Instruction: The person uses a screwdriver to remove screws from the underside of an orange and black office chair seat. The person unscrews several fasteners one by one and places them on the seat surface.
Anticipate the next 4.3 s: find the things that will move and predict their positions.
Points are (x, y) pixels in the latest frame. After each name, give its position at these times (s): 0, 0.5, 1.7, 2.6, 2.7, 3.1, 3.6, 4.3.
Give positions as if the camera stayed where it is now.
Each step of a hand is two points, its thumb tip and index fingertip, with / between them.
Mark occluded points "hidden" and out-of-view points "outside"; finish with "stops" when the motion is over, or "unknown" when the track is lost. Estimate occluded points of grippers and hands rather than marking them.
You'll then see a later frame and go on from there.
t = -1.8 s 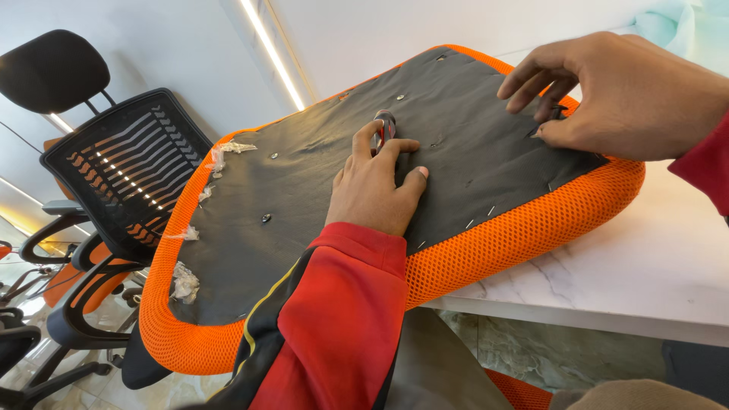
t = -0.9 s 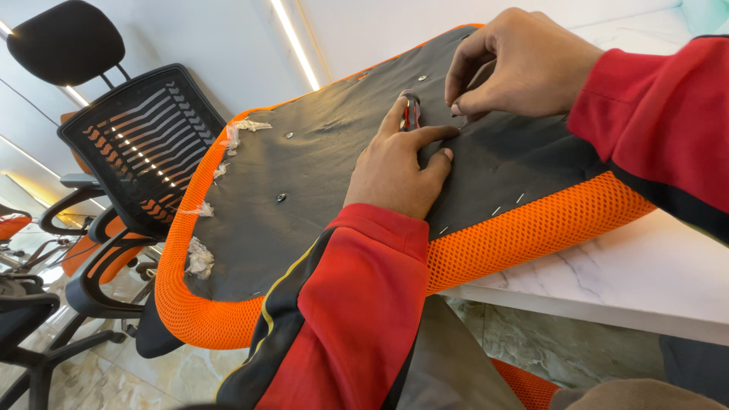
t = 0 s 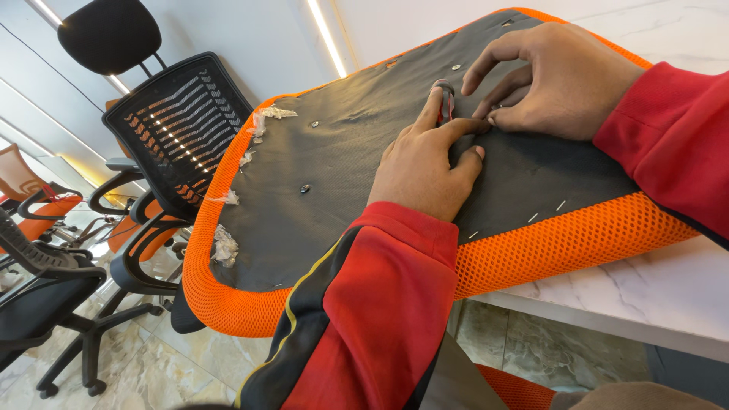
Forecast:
red and black screwdriver: (444, 107) (444, 108) (435, 115) (418, 18) (442, 13) outside outside outside
small black screw: hidden hidden hidden (491, 117) (494, 117) (492, 106) stops
left hand: (478, 155)/(487, 127) (479, 156)/(477, 121) (441, 136)/(427, 140) (447, 38)/(433, 43) (434, 35)/(433, 14) (488, 123)/(442, 52) (492, 113)/(489, 63) (469, 113)/(455, 56)
right hand: (496, 116)/(477, 93) (489, 117)/(491, 103) (486, 120)/(494, 103) (479, 93)/(464, 75) (475, 92)/(451, 85) (501, 31)/(494, 37) (503, 42)/(496, 49) (495, 51)/(488, 57)

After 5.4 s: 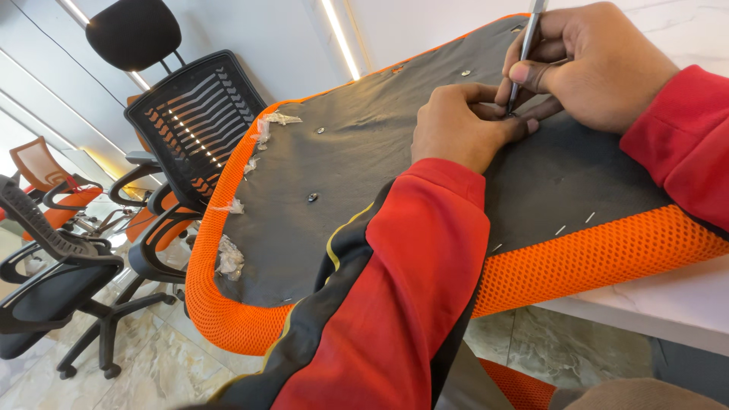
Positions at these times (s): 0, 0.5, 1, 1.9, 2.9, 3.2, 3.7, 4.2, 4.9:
red and black screwdriver: (534, 16) (538, 16) (524, 5) (511, 18) (491, 3) outside outside outside outside
small black screw: (509, 116) (510, 115) (508, 114) (514, 116) (514, 116) (517, 111) (517, 101) (528, 104) (557, 96)
left hand: (532, 128)/(504, 96) (529, 128)/(482, 85) (527, 127)/(499, 83) (526, 125)/(497, 83) (523, 126)/(499, 92) (527, 119)/(494, 79) (526, 111)/(497, 80) (539, 113)/(495, 61) (563, 115)/(529, 46)
right hand: (518, 67)/(508, 75) (524, 65)/(506, 66) (518, 69)/(506, 67) (506, 66)/(520, 48) (506, 62)/(497, 47) (507, 46)/(484, 39) (522, 38)/(499, 29) (533, 32)/(510, 25) (554, 34)/(535, 28)

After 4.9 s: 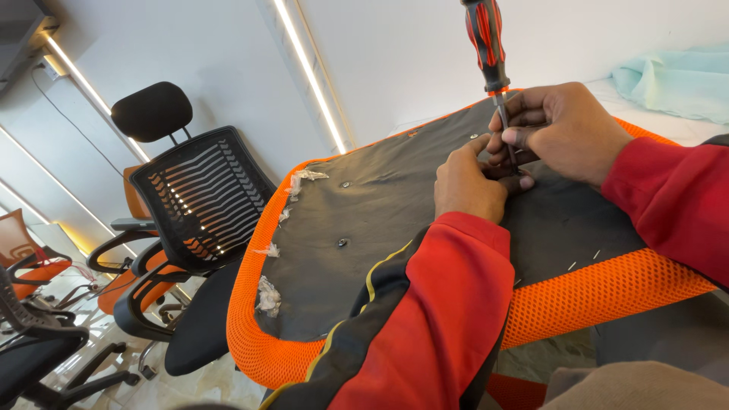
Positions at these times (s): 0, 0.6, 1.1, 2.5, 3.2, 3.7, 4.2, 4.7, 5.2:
red and black screwdriver: (494, 76) (490, 77) (496, 77) (505, 76) (503, 76) (512, 73) (511, 70) (519, 70) (512, 73)
left hand: (521, 187)/(494, 140) (527, 182)/(510, 145) (529, 181)/(512, 154) (535, 181)/(512, 147) (534, 184)/(512, 155) stops
right hand: (509, 134)/(496, 130) (509, 126)/(499, 119) (516, 126)/(504, 117) (501, 138)/(510, 124) (511, 136)/(521, 115) (510, 139)/(525, 125) (513, 119)/(505, 117) (518, 123)/(506, 116) (518, 126)/(508, 120)

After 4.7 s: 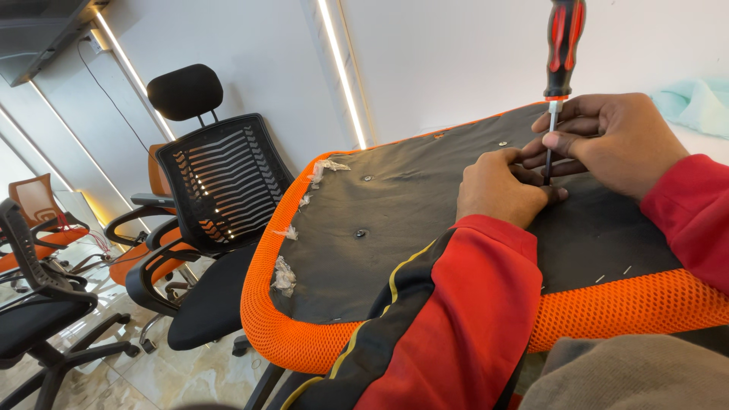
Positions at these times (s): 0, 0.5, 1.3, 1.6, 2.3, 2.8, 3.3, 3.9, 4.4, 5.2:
red and black screwdriver: (558, 83) (550, 85) (546, 92) (548, 91) (548, 91) (554, 93) (557, 93) (542, 99) stops
left hand: (562, 197)/(540, 174) (562, 194)/(541, 172) (558, 196)/(540, 172) (558, 195)/(534, 156) (558, 195)/(533, 154) (552, 191)/(539, 157) (551, 195)/(537, 160) (551, 192)/(538, 160) (551, 193)/(540, 163) (560, 189)/(541, 177)
right hand: (551, 137)/(539, 128) (551, 140)/(541, 132) (544, 145)/(543, 135) (542, 146)/(546, 136) (544, 148)/(555, 135) (547, 149)/(551, 142) (544, 145)/(541, 136) (547, 143)/(538, 136) (550, 145)/(540, 139) (543, 148)/(546, 138)

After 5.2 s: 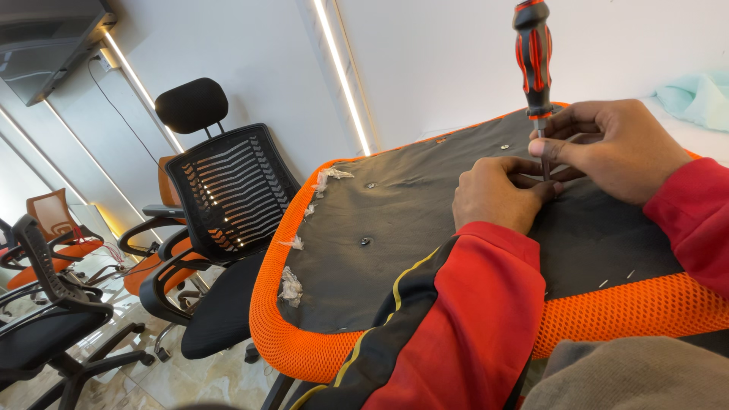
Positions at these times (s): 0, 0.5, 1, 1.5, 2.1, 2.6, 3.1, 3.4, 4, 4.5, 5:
red and black screwdriver: (538, 101) (546, 91) (532, 91) (528, 98) (513, 109) (503, 111) (548, 88) (619, 72) (616, 86) (617, 90) (599, 85)
left hand: (559, 188)/(541, 176) (555, 195)/(539, 183) (551, 194)/(541, 180) (546, 196)/(539, 181) (535, 191)/(542, 182) (543, 184)/(539, 171) (546, 196)/(532, 161) (498, 189)/(478, 173) (581, 226)/(530, 184) (658, 269)/(542, 195) (645, 261)/(532, 196)
right hand: (541, 147)/(544, 137) (533, 100)/(524, 74) (512, 111)/(520, 97) (520, 126)/(533, 103) (533, 146)/(521, 132) (535, 166)/(536, 151) (548, 131)/(556, 127) (597, 114)/(592, 114) (567, 113)/(563, 121) (571, 116)/(567, 123) (569, 119)/(567, 128)

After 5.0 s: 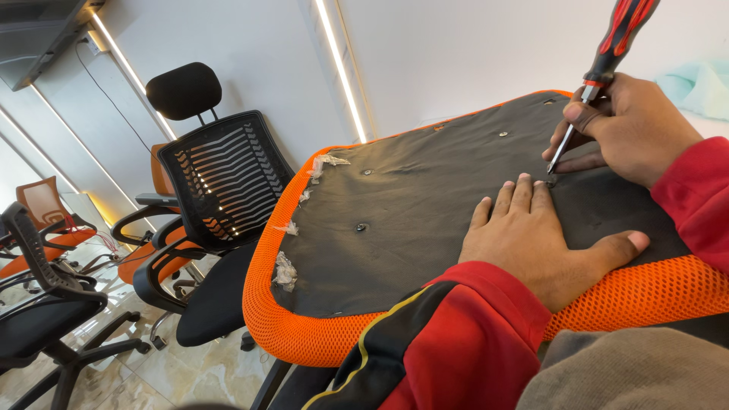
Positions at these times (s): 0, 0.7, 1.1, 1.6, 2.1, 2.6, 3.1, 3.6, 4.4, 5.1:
orange and black chair seat: (468, 219) (480, 210) (508, 192) (582, 183) (595, 187) (606, 178) (612, 174) (621, 175) (611, 178) (603, 171)
red and black screwdriver: (601, 68) (569, 76) (596, 63) (697, 36) (592, 49) (570, 65) (585, 70) (579, 68) (553, 82) (549, 81)
left hand: (643, 242)/(532, 181) (646, 232)/(543, 171) (667, 207)/(584, 164) (606, 193)/(586, 171) (518, 198)/(517, 181) (528, 188)/(525, 171) (542, 177)/(537, 162) (539, 181)/(543, 167) (553, 210)/(487, 159) (550, 83)/(570, 67)
right hand: (571, 103)/(568, 112) (567, 120)/(563, 131) (580, 103)/(589, 113) (657, 71)/(659, 81) (572, 86)/(566, 100) (546, 103)/(545, 110) (561, 101)/(566, 105) (557, 107)/(560, 103) (544, 127)/(548, 132) (545, 140)/(538, 139)

